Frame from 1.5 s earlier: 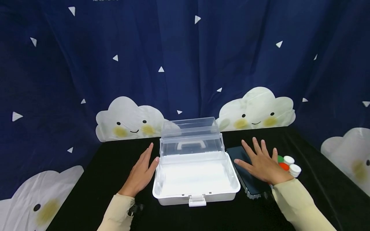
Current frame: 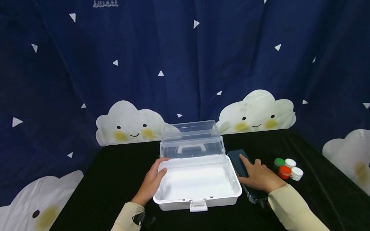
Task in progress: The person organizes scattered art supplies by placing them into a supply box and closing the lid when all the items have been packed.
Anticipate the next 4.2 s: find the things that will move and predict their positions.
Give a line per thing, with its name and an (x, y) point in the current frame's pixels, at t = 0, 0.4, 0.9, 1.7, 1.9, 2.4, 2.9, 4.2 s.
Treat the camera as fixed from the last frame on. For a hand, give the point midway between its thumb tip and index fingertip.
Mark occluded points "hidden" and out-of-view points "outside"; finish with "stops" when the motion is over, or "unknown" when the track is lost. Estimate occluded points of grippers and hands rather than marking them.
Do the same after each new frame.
dark blue lidded palette case: (245, 173) (246, 172) (246, 172) (246, 171) (245, 170) (245, 163) (243, 154) (233, 144)
right hand: (240, 167) (240, 169) (240, 172) (241, 171) (241, 170) (244, 162) (247, 155) (240, 150)

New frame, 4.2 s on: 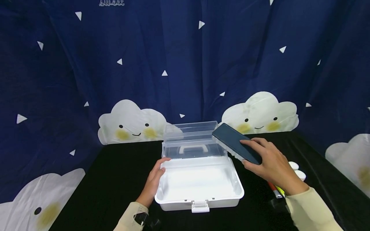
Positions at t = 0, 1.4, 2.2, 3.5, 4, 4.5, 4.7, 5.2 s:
dark blue lidded palette case: (237, 145) (204, 178) (202, 183) (200, 182) (194, 183) stops
right hand: (244, 151) (213, 184) (211, 188) (212, 186) (206, 186) (205, 187) (204, 187) (208, 186)

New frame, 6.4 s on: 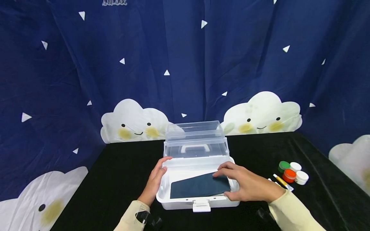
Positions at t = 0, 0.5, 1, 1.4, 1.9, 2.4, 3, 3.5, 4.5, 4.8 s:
right hand: (219, 185) (220, 185) (220, 184) (221, 184) (221, 184) (222, 182) (224, 180) (234, 177) (263, 174) (268, 178)

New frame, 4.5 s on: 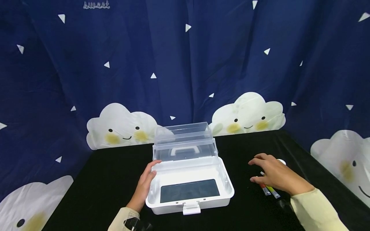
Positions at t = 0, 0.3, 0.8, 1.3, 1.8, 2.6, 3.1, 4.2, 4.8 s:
orange paint tube: (264, 188) (264, 188) (264, 188) (262, 185) (262, 184) (261, 182) (261, 177) (236, 157) (219, 153)
right hand: (251, 172) (255, 175) (261, 182) (261, 183) (260, 182) (260, 180) (259, 177) (236, 157) (219, 154)

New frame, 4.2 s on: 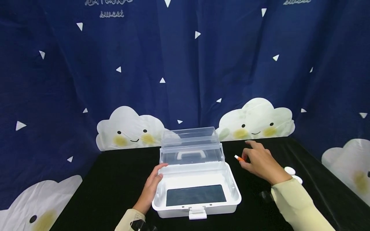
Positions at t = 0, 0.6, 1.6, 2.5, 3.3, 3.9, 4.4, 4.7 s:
orange paint tube: (243, 162) (226, 157) (209, 163) stops
right hand: (244, 162) (226, 158) (208, 163) (208, 165) (207, 164) (209, 161) (227, 158) (241, 161)

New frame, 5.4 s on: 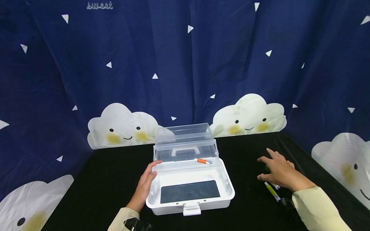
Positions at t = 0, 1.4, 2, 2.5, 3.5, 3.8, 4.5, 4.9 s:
ochre paint tube: (275, 185) (270, 181) (270, 181) (267, 178) (252, 165) (244, 159) (218, 149) (206, 154)
right hand: (258, 169) (267, 178) (267, 178) (266, 176) (251, 164) (243, 158) (218, 149) (206, 153)

